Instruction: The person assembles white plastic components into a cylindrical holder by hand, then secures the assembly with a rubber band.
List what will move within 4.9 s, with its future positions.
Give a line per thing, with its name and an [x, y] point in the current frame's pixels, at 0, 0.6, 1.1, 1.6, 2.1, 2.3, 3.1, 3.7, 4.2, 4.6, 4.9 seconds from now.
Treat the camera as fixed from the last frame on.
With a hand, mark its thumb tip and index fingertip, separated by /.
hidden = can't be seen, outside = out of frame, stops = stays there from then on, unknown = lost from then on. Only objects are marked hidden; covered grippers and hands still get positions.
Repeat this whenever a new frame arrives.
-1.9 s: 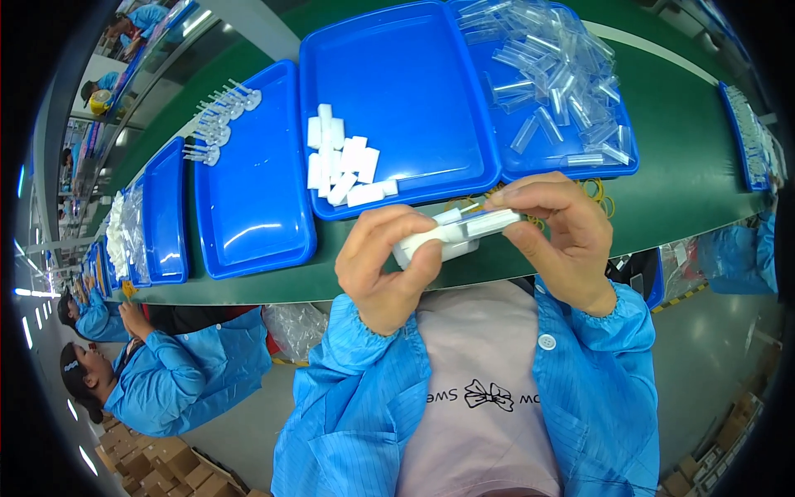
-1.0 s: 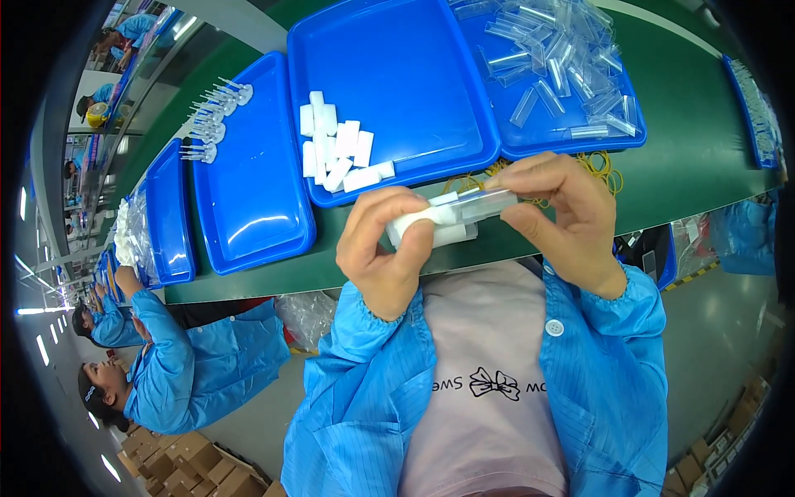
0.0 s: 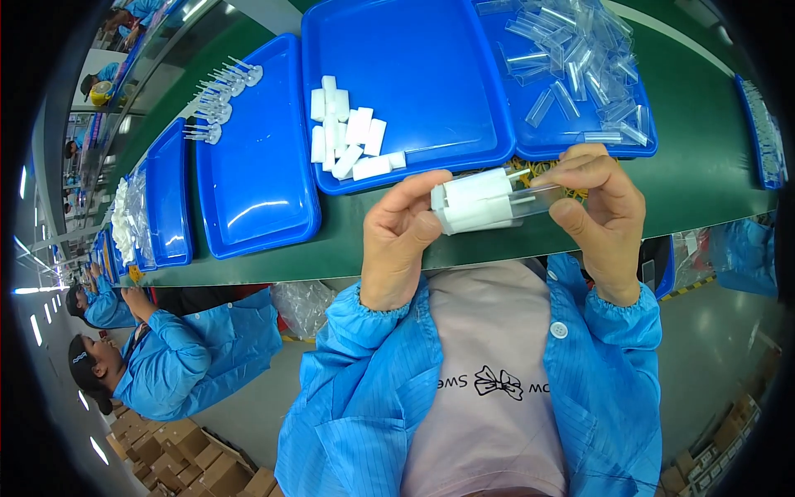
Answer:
cylindrical holder filled with white pieces: [475, 203] [488, 207] [437, 150] [456, 162] [469, 173] [469, 173] [482, 178] [477, 186] [459, 174] [509, 220] [504, 220]
clear plastic sleeve: [534, 200] [500, 224] hidden hidden hidden hidden hidden hidden hidden hidden hidden
clear plastic sleeve: hidden hidden hidden [536, 101] [527, 109] [540, 100] [532, 135] [523, 141] [525, 147] [521, 168] [519, 162]
left hand: [440, 220]/[434, 171] [465, 243]/[447, 182] [415, 180]/[412, 139] [450, 204]/[400, 134] [456, 216]/[420, 142] [457, 218]/[421, 144] [465, 219]/[465, 167] [478, 203]/[466, 164] [473, 189]/[431, 118] [491, 195]/[521, 190] [488, 192]/[521, 178]
right hand: [546, 210]/[553, 183] [521, 233]/[530, 208] [550, 106]/[532, 94] [530, 95]/[521, 49] [535, 112]/[523, 44] [548, 104]/[538, 38] [531, 162]/[528, 100] [528, 160]/[531, 107] [537, 157]/[537, 118] [538, 159]/[520, 132] [519, 286]/[514, 127]

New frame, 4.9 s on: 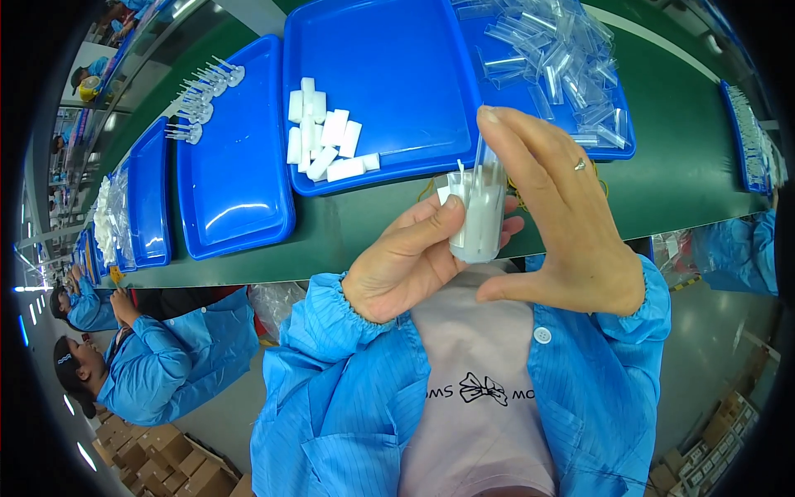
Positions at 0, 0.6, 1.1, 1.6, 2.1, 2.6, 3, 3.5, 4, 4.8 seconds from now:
cylindrical holder filled with white pieces: [476, 221] [470, 212] [460, 212] [451, 203] [435, 202] [427, 204] [301, 214] [390, 243] [446, 219] [385, 230]
clear plastic sleeve: [489, 162] [473, 158] [465, 182] [461, 195] hidden hidden hidden hidden hidden hidden
yellow rubber band: hidden hidden hidden hidden hidden hidden [451, 194] [440, 197] [467, 168] [438, 245]
left hand: [459, 192]/[494, 180] [446, 161]/[496, 167] [442, 171]/[485, 171] [425, 166]/[474, 169] [454, 174]/[470, 173] [446, 187]/[455, 170] [327, 199]/[306, 154] [429, 255]/[396, 189] [472, 244]/[462, 211] [334, 172]/[407, 185]
right hand: [491, 287]/[484, 127] [483, 235]/[453, 124] [477, 248]/[437, 156] [467, 234]/[438, 163] [452, 239]/[418, 164] [452, 242]/[427, 178] [469, 201]/[459, 195] [450, 196]/[453, 196] [502, 122]/[481, 140] [586, 298]/[566, 280]

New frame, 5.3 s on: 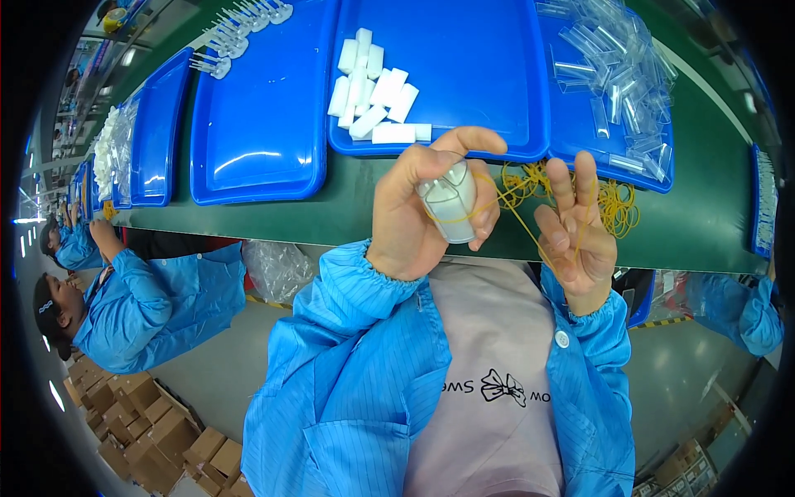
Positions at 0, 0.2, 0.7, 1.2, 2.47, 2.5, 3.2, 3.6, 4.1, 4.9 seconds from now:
cylindrical holder filled with white pieces: [448, 203] [452, 202] [513, 225] [499, 271] [478, 194] [453, 199] [463, 268] [492, 218] outside hidden
yellow rubber band: [499, 199] [499, 198] [508, 231] [521, 280] [563, 238] [562, 242] [558, 234] [556, 230] outside hidden
left hand: [440, 145]/[498, 146] [453, 159]/[493, 134] [517, 195]/[518, 139] [416, 156]/[505, 110] [472, 217]/[465, 167] [475, 217]/[468, 171] [464, 206]/[471, 206] [467, 191]/[477, 182] [391, 196]/[370, 215] [278, 86]/[258, 40]
right hand: [572, 222]/[568, 143] [562, 217]/[549, 140] [491, 237]/[494, 206] [461, 328]/[488, 232] [481, 266]/[519, 258] [483, 259]/[522, 252] [506, 239]/[542, 263] [498, 251]/[529, 246] [535, 5]/outside outside

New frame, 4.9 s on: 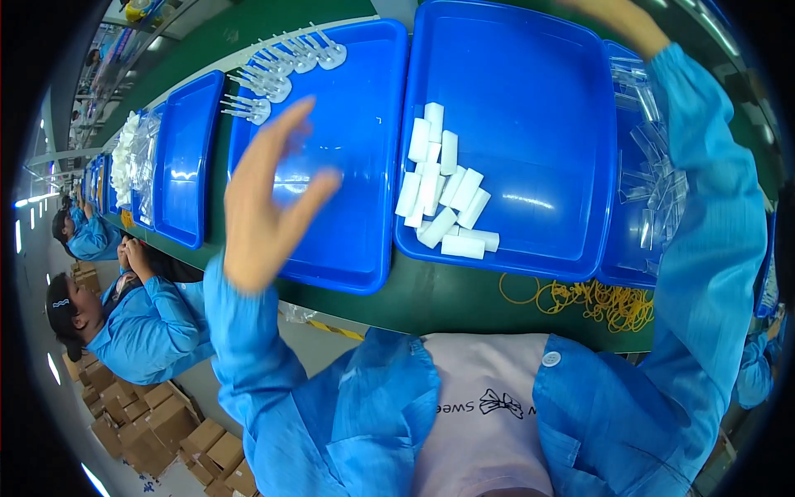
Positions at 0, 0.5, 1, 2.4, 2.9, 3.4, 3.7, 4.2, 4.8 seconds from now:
round pronged holder: [329, 53] [361, 92] [406, 153] [504, 322] [514, 336] [469, 294] [465, 294] [511, 301] [505, 303]
white plastic piece: hidden [462, 146] [620, 170] [604, 313] [546, 371] [486, 287] [482, 294] [534, 300] [534, 306]
white plastic piece: hidden hidden [517, 137] [517, 137] [517, 137] [492, 115] [546, 176] [565, 210] [556, 250]
left hand: [341, 173]/[315, 109] [340, 42]/[337, 28] [395, 191]/[393, 170] [491, 343]/[495, 332] [507, 355]/[513, 323] [463, 323]/[455, 307] [444, 317]/[446, 303] [487, 318]/[503, 308] [492, 322]/[471, 263]
right hand: outside [459, 139]/[449, 134] [614, 188]/[603, 154] [626, 306]/[619, 293] [559, 370]/[558, 355] [498, 117]/[498, 99] [562, 164]/[540, 167] [578, 175]/[556, 199] [557, 228]/[560, 231]

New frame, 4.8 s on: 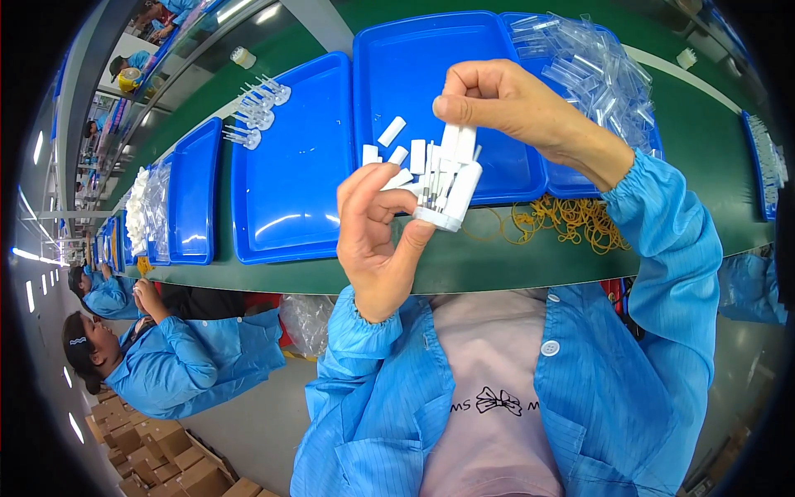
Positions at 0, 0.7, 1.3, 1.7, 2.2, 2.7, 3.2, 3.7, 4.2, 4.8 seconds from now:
round pronged holder: [442, 203] [394, 176] [440, 182] [445, 184] [449, 184] [450, 184] [415, 177] [394, 179] [433, 192] [447, 199]
white plastic piece: hidden [457, 138] [446, 116] [451, 112] [447, 137] [455, 161] hidden hidden hidden hidden
white plastic piece: hidden [449, 161] [449, 161] [449, 161] [449, 161] [449, 161] [449, 161] [447, 149] [439, 136] [454, 179]
left hand: [434, 219]/[394, 165] [390, 194]/[377, 174] [424, 198]/[426, 176] [426, 199]/[429, 176] [432, 200]/[431, 176] [445, 206]/[402, 153] [403, 201]/[393, 181] [383, 198]/[376, 176] [417, 211]/[414, 192] [438, 221]/[430, 190]
right hand: [437, 113]/[454, 125] [464, 131]/[450, 123] [457, 118]/[448, 107] [463, 106]/[452, 99] [464, 113]/[438, 109] [460, 142]/[447, 138] [453, 133]/[436, 116] [457, 152]/[452, 142] [455, 138]/[447, 129] [451, 151]/[449, 150]

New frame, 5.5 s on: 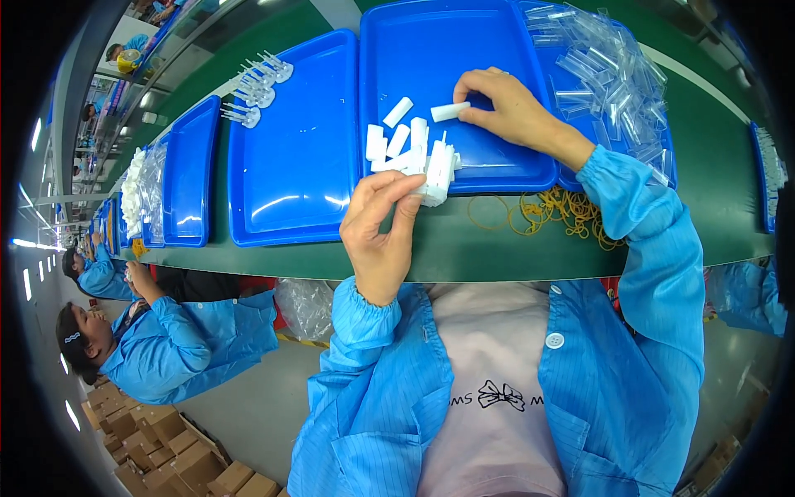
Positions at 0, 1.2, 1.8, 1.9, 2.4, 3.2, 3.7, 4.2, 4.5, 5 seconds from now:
round pronged holder: [434, 176] [461, 183] [447, 192] [451, 192] [446, 177] [469, 190] [472, 201] [469, 194] [476, 171] [480, 160]
white plastic piece: [450, 112] [468, 176] hidden hidden hidden hidden hidden hidden hidden hidden
clear plastic sleeve: hidden hidden hidden hidden [556, 88] [508, 165] [508, 183] [509, 174] [522, 155] [536, 157]
left hand: [419, 194]/[415, 178] [445, 214]/[426, 179] [460, 203]/[457, 155] [467, 210]/[454, 157] [465, 195]/[415, 141] [471, 213]/[439, 183] [474, 213]/[463, 194] [475, 198]/[465, 175] [441, 186]/[431, 143] [447, 183]/[442, 148]
right hand: [464, 114]/[460, 102] [469, 169]/[469, 164] [553, 74]/[550, 61] [552, 86]/[548, 70] [545, 80]/[556, 71] [511, 144]/[533, 139] [502, 151]/[522, 157] [507, 146]/[523, 156] [519, 140]/[532, 142] [550, 158]/[540, 134]

